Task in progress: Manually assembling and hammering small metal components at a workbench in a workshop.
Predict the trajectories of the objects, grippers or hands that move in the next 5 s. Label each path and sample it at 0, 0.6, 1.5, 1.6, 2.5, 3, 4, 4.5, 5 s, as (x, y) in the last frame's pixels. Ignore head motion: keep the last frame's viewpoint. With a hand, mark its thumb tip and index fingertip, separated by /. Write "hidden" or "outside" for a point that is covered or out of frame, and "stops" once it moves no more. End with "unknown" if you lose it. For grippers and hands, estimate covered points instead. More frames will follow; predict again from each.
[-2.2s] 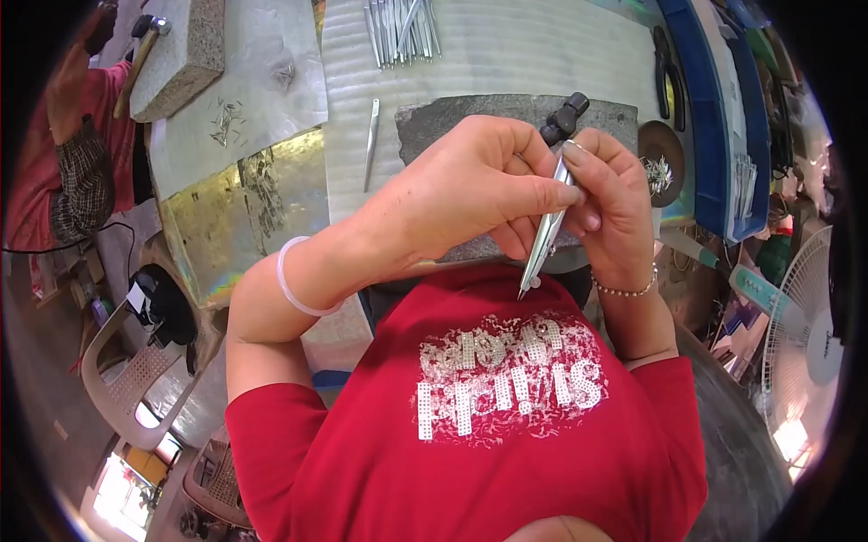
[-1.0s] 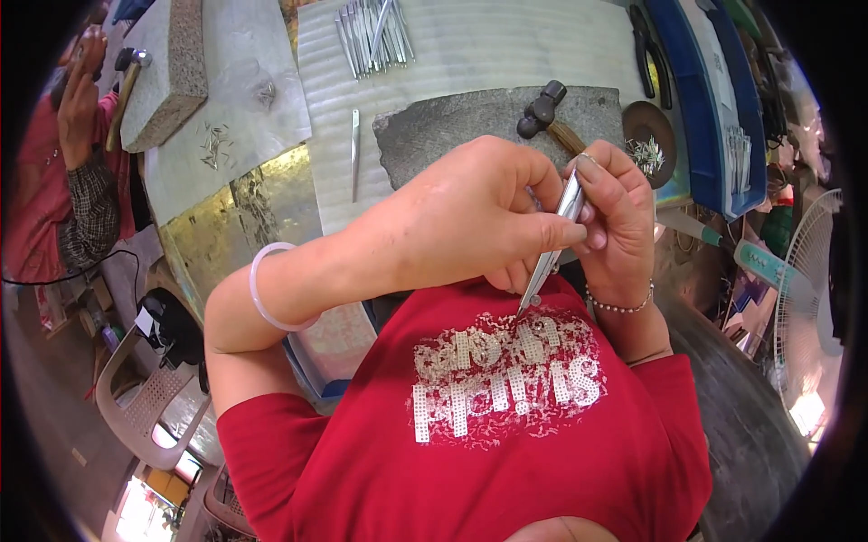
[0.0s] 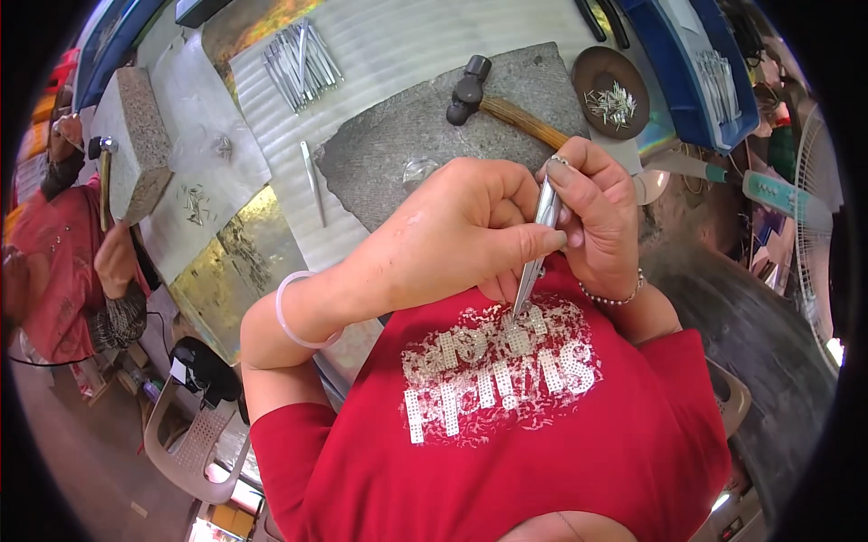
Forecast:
silver compass leg with needle tip: (533, 253) (527, 227) (534, 255) (535, 258) (529, 249) (522, 238) (511, 245) (423, 308) (407, 285)
silver compass leg with thumbscrew: (547, 228) (551, 204) (550, 224) (550, 226) (546, 222) (540, 210) (552, 205) (466, 257) (451, 243)
left hand: (566, 238)/(537, 239) (564, 218)/(534, 211) (568, 242)/(530, 238) (569, 246)/(532, 241) (560, 236)/(530, 234) (555, 221)/(520, 217) (551, 242)/(504, 234) (448, 299)/(415, 297) (423, 275)/(404, 278)
right hand: (558, 165)/(558, 177) (573, 141)/(574, 157) (560, 160)/(562, 172) (560, 163)/(562, 175) (565, 156)/(565, 169) (558, 143)/(560, 162) (571, 141)/(556, 156) (446, 208)/(454, 221) (448, 174)/(449, 188)

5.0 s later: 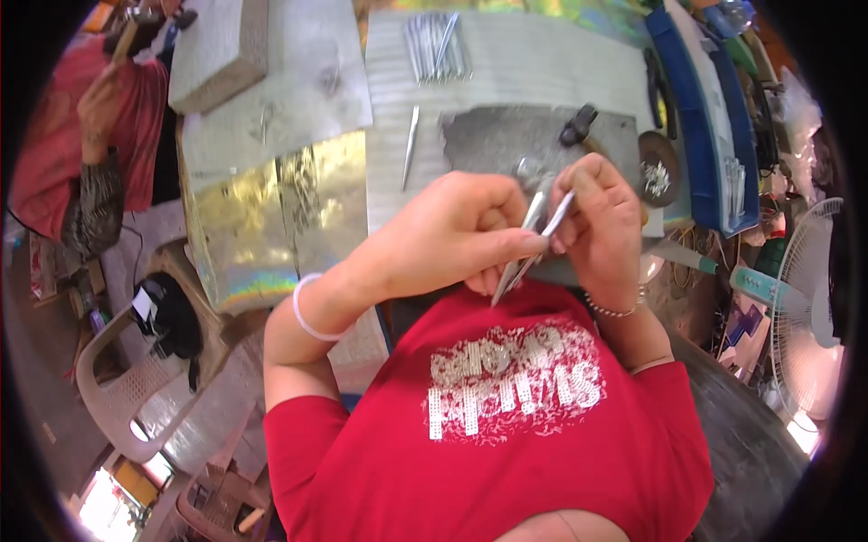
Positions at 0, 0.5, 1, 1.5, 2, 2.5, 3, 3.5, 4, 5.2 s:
ball-peen hammer with wooden handle: (594, 146) (594, 146) (594, 146) (594, 146) (601, 150) (644, 159) (634, 154) (670, 149) (693, 158) (614, 170)
silver compass leg with needle tip: (518, 248) (406, 40) hidden hidden hidden hidden hidden hidden hidden hidden
silver compass leg with thumbscrew: (547, 233) (612, 72) (599, 69) stops
silver compass leg with needle tip: (410, 146) (410, 146) (410, 146) (410, 146) (408, 139) (371, 145) (451, 189) (456, 173) (466, 183) (568, 157)
left hand: (541, 241)/(514, 243) (421, 47)/(406, 55) (407, 56)/(390, 52) (411, 158)/(392, 151) (389, 156)/(379, 156) (360, 148)/(355, 153) (431, 191)/(437, 176) (444, 183)/(446, 172) (464, 195)/(460, 188) (545, 187)/(547, 186)
right hand: (577, 173)/(571, 184) (599, 35)/(606, 40) (707, 281)/(702, 227) (742, 309)/(741, 253) (619, 183)/(623, 168) (645, 182)/(652, 170) (638, 178)/(647, 175) (661, 172)/(663, 171) (668, 170)/(668, 165) (592, 223)/(590, 202)

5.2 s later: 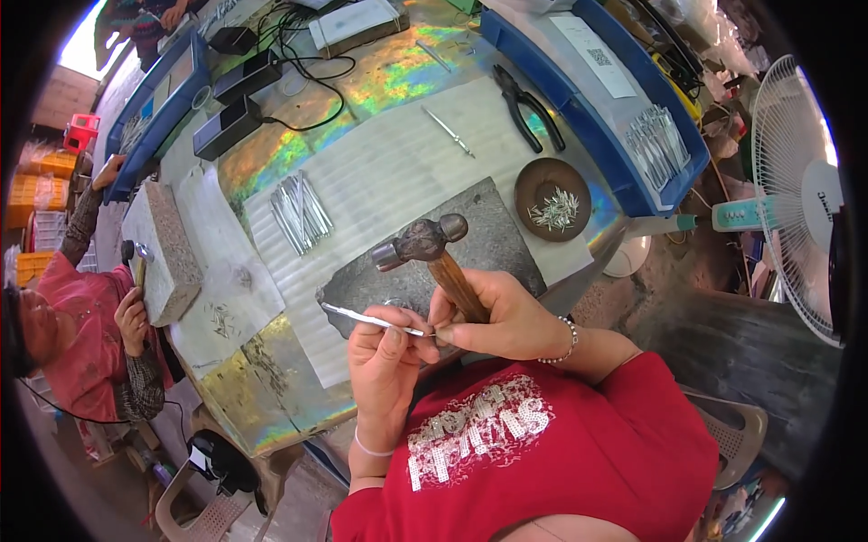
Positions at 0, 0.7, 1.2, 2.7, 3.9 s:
ball-peen hammer with wooden handle: (450, 278) (464, 271) (447, 278) (446, 278) (390, 401)
silver compass leg with needle tip: (373, 320) (371, 320) (373, 334) (355, 338) (408, 334)
tiny metal pin: (431, 335) (434, 334) (430, 338) (396, 320) hidden
left hand: (390, 331)/(400, 321) (396, 330)/(409, 321) (405, 340)/(411, 331) (385, 324)/(387, 320) (426, 343)/(404, 322)
right hand: (446, 340)/(438, 321) (450, 331)/(444, 312) (445, 335)/(440, 315) (457, 305)/(447, 284) (399, 387)/(391, 374)

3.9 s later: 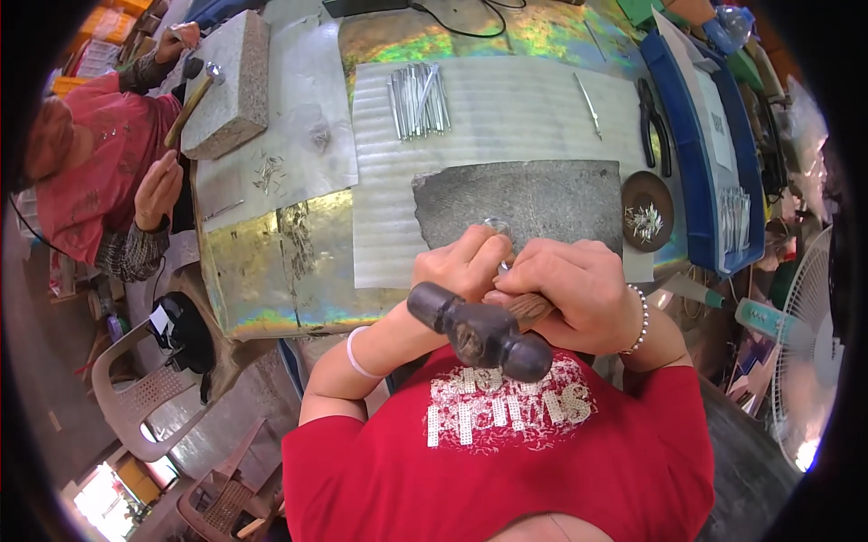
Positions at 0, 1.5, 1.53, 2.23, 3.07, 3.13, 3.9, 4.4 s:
ball-peen hammer with wooden handle: (513, 314) (583, 320) (602, 336) (581, 211) (566, 207) stops
silver compass leg with thumbscrew: (589, 104) (589, 104) (589, 104) (589, 104) (589, 104) (589, 104) (597, 100) (585, 277)
silver compass leg with needle tip: (499, 263) (507, 260) (503, 260) (424, 202) (470, 171) (469, 169) (474, 203) (503, 241)
tiny metal pin: hidden hidden hidden (479, 251) (499, 244) (498, 245) hidden hidden
left hand: (511, 280)/(505, 248) (489, 257)/(498, 250) (489, 258)/(498, 251) (450, 216)/(468, 228) (490, 206)/(496, 196) (492, 206)/(493, 191) (484, 221)/(497, 207) (507, 249)/(517, 216)
right hand: (502, 306)/(511, 288) (601, 344)/(606, 290) (605, 348)/(615, 296) (595, 241)/(593, 197) (617, 142)/(617, 124) (614, 125)/(615, 110) (602, 107)/(602, 98) (577, 274)/(578, 263)

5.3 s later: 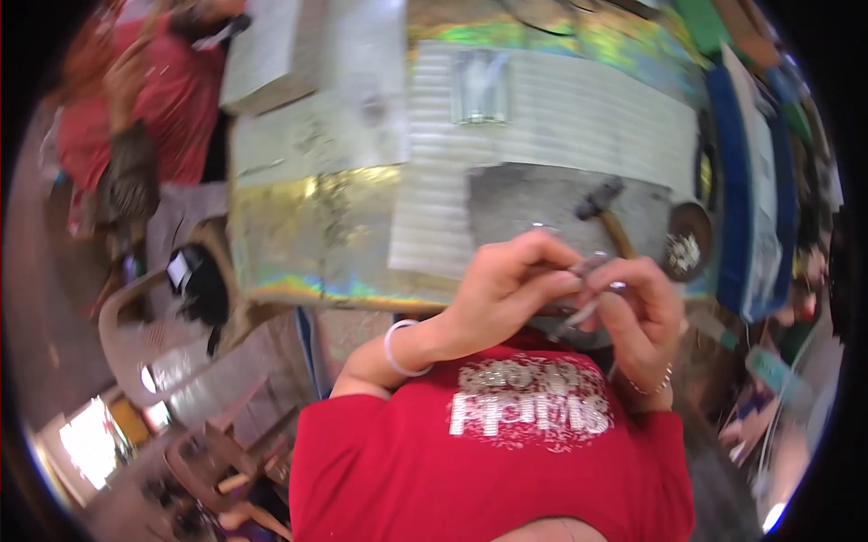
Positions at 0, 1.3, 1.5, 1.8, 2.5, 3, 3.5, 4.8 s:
ball-peen hammer with wooden handle: (616, 233) (616, 233) (616, 233) (616, 233) (616, 233) (616, 233) (616, 233) (617, 270)
silver compass leg with thumbscrew: (616, 318) (589, 300) (585, 303) (583, 289) (592, 289) (683, 203) (660, 122) (655, 139)
silver compass leg with needle tip: (580, 312) (568, 317) (572, 309) (572, 300) (585, 295) (548, 219) (478, 243) (491, 229)
tiny metal pin: hidden hidden hidden (550, 350) (563, 349) hidden hidden (536, 248)
left hand: (565, 283)/(576, 267) (582, 304)/(576, 296) (590, 294)/(578, 286) (603, 278)/(581, 276) (615, 275)/(594, 272) (559, 255)/(551, 212) (502, 258)/(499, 247) (520, 238)/(522, 234)
right hand: (601, 298)/(599, 281) (604, 271)/(609, 282) (608, 245)/(613, 261) (605, 232)/(609, 251) (615, 229)/(615, 247) (692, 143)/(681, 162) (654, 128)/(663, 121) (613, 298)/(622, 261)

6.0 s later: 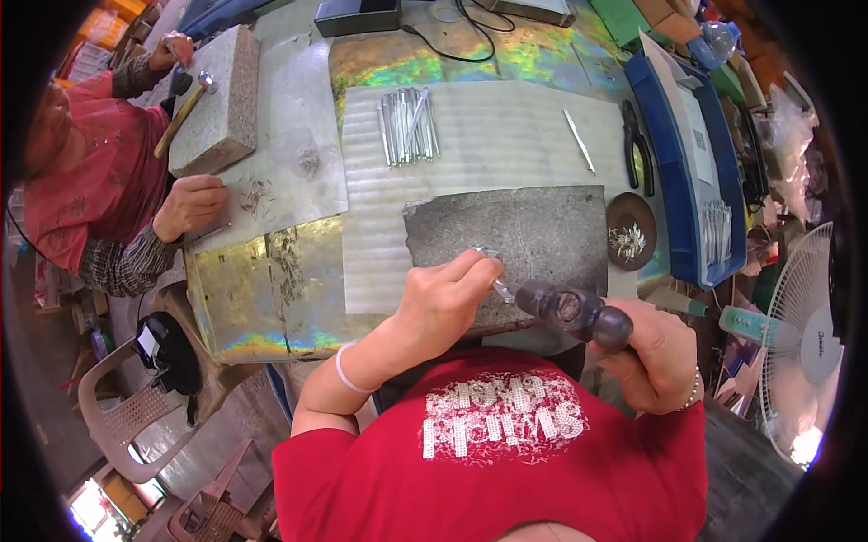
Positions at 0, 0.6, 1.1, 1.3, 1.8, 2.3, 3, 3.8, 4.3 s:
ball-peen hammer with wooden handle: (597, 322) (580, 330) (624, 317) (582, 256) (564, 241) stops
silver compass leg with thumbscrew: (579, 141) (579, 141) (579, 141) (579, 141) (579, 141) (586, 190) (587, 313) (577, 290) (579, 293)
silver compass leg with needle tip: (498, 286) (497, 280) (467, 272) (418, 240) (461, 231) (471, 264) (526, 278) (550, 293) (556, 298)
tiny metal pin: hidden hidden hidden (486, 288) (511, 288) hidden hidden hidden hidden
left hand: (481, 283)/(495, 273) (483, 281)/(496, 273) (487, 283)/(486, 276) (455, 260)/(467, 263) (493, 263)/(490, 236) (491, 278)/(489, 258) (529, 298)/(541, 275) (533, 313)/(537, 295) (547, 318)/(546, 301)
right hand: (596, 359)/(593, 316) (585, 364)/(582, 312) (608, 340)/(614, 285) (583, 284)/(587, 240) (591, 230)/(595, 193) (570, 128)/(571, 117) (578, 306)/(570, 292) (558, 301)/(568, 282) (560, 306)/(572, 290)

